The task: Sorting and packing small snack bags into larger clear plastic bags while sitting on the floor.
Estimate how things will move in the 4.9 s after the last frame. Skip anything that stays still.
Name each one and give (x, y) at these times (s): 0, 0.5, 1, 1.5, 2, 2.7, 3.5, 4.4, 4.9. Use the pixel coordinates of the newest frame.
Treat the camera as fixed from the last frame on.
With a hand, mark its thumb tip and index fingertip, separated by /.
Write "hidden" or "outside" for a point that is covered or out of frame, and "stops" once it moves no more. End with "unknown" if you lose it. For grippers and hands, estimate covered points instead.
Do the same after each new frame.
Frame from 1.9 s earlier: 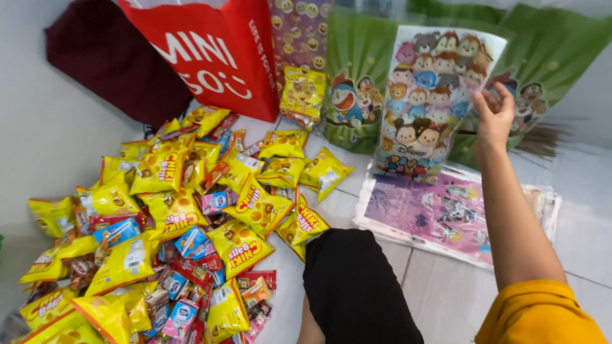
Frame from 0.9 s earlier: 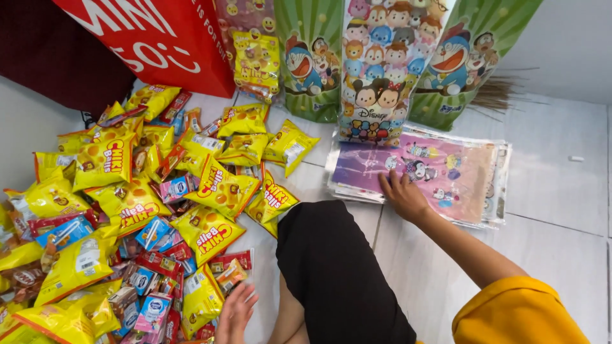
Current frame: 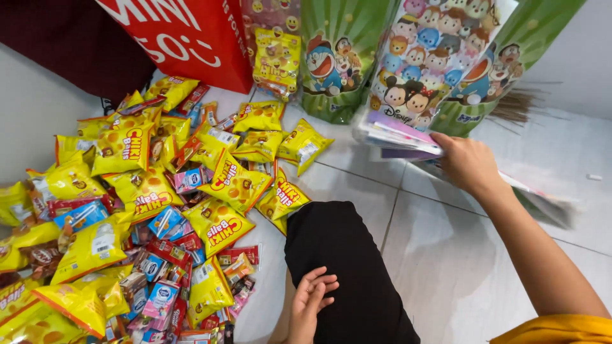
stack of flat cartoon gift bags: (454, 167) (384, 137) outside outside outside outside stops
green Doraemon gift bag: hidden (393, 172) outside outside outside outside outside outside outside
left hand: (321, 281)/(325, 268) (299, 315)/(283, 275) outside outside outside outside outside outside outside
right hand: (451, 154)/(433, 136) (434, 171)/(424, 152) outside outside outside outside outside outside outside

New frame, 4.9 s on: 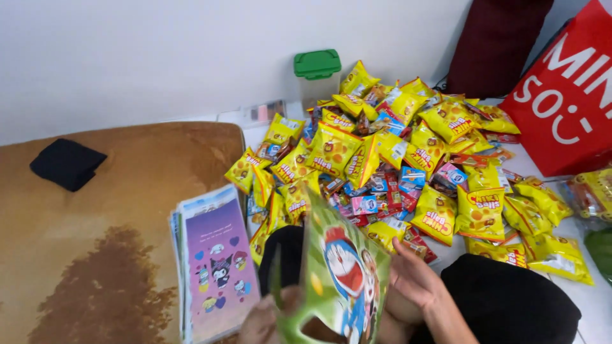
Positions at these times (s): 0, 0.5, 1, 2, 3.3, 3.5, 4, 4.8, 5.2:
green Doraemon gift bag: (342, 277) (415, 204) (403, 208) (405, 213) (398, 211) (399, 211) (401, 208) (395, 206) (392, 207)
small blue milk carton: (412, 180) (412, 180) (412, 180) (412, 180) (416, 175) (434, 161) (368, 225) (372, 237) (376, 233)
left hand: (281, 303)/(302, 300) (342, 217)/(349, 215) (361, 209)/(355, 184) (374, 230)/(384, 228) (347, 229)/(372, 219) (348, 231)/(371, 220) (352, 239)/(368, 218) (347, 232)/(370, 216) (349, 227)/(374, 211)
right hand: (394, 239)/(368, 240) (483, 191)/(472, 179) (423, 240)/(427, 230) (405, 250)/(412, 239) (406, 188)/(428, 173) (415, 165)/(438, 162) (369, 242)/(373, 219) (385, 261)/(381, 224) (388, 262)/(389, 222)

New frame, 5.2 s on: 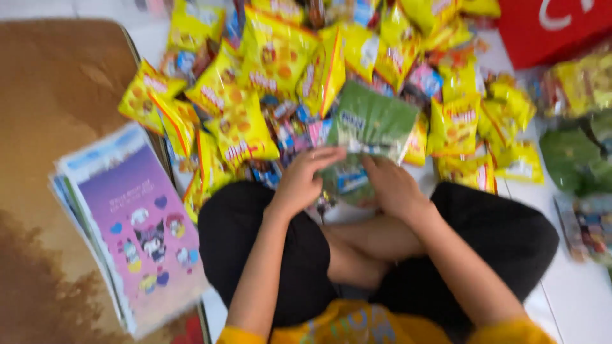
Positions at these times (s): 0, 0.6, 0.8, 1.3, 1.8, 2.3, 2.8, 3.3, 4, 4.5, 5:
green Doraemon gift bag: (368, 139) (364, 140) (367, 142) (364, 148) (366, 145) (363, 144) (364, 143) (377, 150) (379, 154) (374, 156) (369, 152)
small blue milk carton: (351, 179) (345, 175) (351, 176) (349, 181) (348, 184) (347, 181) (347, 179) (371, 181) (363, 187) (358, 193) (346, 189)
small orange snack packet: hidden hidden hidden hidden (356, 150) (359, 167) (347, 168) (360, 170) (353, 174) hidden hidden
red snack packet: hidden hidden hidden hidden hidden hidden (397, 178) (412, 171) (428, 162) (370, 171) (348, 166)
right hand: (362, 203)/(361, 155) (425, 150)/(412, 138) (412, 169)/(409, 163) (419, 170)/(426, 166) (374, 164)/(381, 159) (384, 168)/(385, 170) (392, 150)/(386, 145) (397, 169)/(401, 165) (436, 166)/(447, 168) (357, 180)/(371, 168) (367, 173)/(369, 171)

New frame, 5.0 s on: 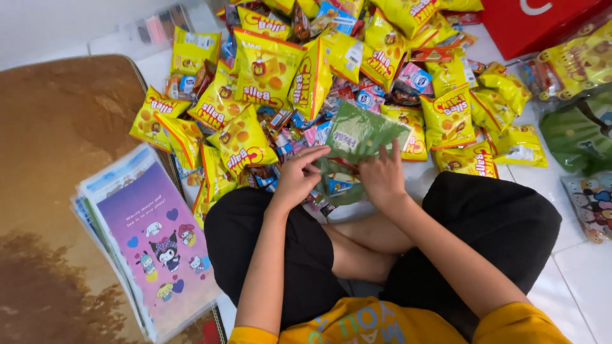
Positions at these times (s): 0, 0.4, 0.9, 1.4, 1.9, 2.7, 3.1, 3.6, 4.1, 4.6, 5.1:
green Doraemon gift bag: (361, 151) (360, 140) (388, 149) (399, 149) (396, 152) (394, 151) (394, 150) (393, 150) (396, 153) (399, 151) (402, 153)
red snack packet: (344, 167) (364, 159) (394, 146) (398, 149) stops
orange and white wafer bar: hidden hidden hidden (310, 162) (403, 132) hidden hidden hidden hidden hidden hidden
small pink candy packet: hidden hidden hidden hidden hidden hidden hidden hidden (344, 166) (395, 144) (388, 141)
left hand: (314, 176)/(332, 149) (324, 175)/(338, 147) (308, 187)/(316, 183) (318, 181)/(317, 177) (396, 139)/(385, 120) (363, 161)/(365, 147) (324, 202)/(320, 188) (327, 203)/(328, 194) (339, 157)/(343, 149) (417, 143)/(413, 136) (398, 132)/(405, 128)
right hand: (363, 172)/(365, 170) (395, 158)/(376, 147) (421, 161)/(397, 137) (417, 165)/(396, 138) (413, 165)/(400, 140) (423, 161)/(408, 139) stops

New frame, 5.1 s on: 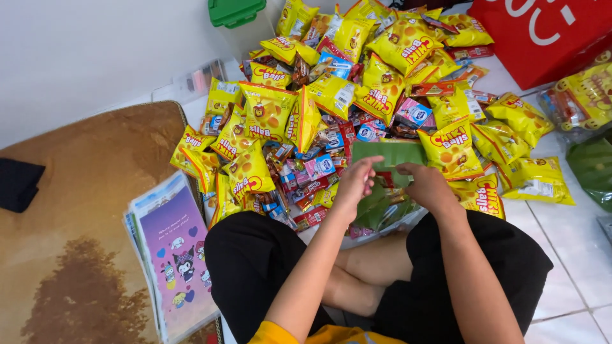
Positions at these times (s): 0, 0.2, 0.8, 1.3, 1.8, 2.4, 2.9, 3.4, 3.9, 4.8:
green Doraemon gift bag: (387, 183) (388, 185) (386, 185) (387, 182) (386, 184) (352, 158) (330, 166) (351, 158) (352, 162) (357, 166)
small pink candy packet: (362, 173) (359, 172) (372, 164) hidden hidden hidden hidden hidden hidden hidden
yellow Chiki Balls bag: (248, 172) (248, 172) (248, 172) (248, 172) (248, 172) (248, 172) (248, 172) (248, 172) (251, 177) (392, 46)
left hand: (370, 164)/(381, 160) (360, 175)/(360, 155) (369, 171)/(362, 167) (390, 189)/(396, 183) (357, 206)/(361, 200) (301, 155)/(320, 123) (276, 146)/(304, 119) (240, 163)/(223, 173) (252, 168)/(235, 181) (386, 101)/(355, 33)
right hand: (410, 189)/(395, 170) (411, 190)/(397, 170) (410, 189)/(398, 172) (410, 189)/(398, 171) (417, 187)/(397, 171) (417, 135)/(380, 106) (410, 131)/(365, 98) (407, 128)/(373, 97) (408, 119)/(381, 93) (412, 129)/(443, 75)

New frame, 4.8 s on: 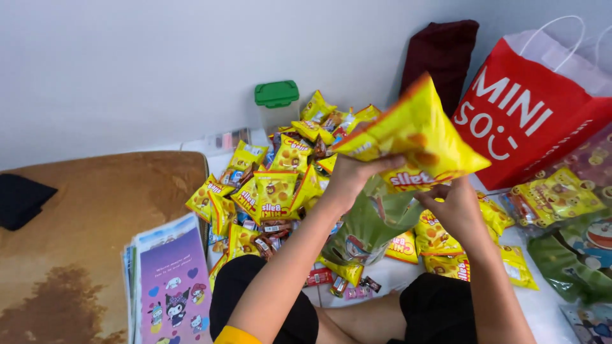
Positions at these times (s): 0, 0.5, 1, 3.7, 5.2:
yellow Chiki Balls bag: (416, 139) (399, 184) (377, 215) hidden hidden
left hand: (407, 170)/(389, 128) (385, 193)/(375, 167) (361, 200)/(359, 199) (300, 245)/(297, 233) outside/(206, 331)
right hand: (417, 197)/(438, 163) (437, 197)/(450, 168) (434, 193)/(446, 165) outside unknown

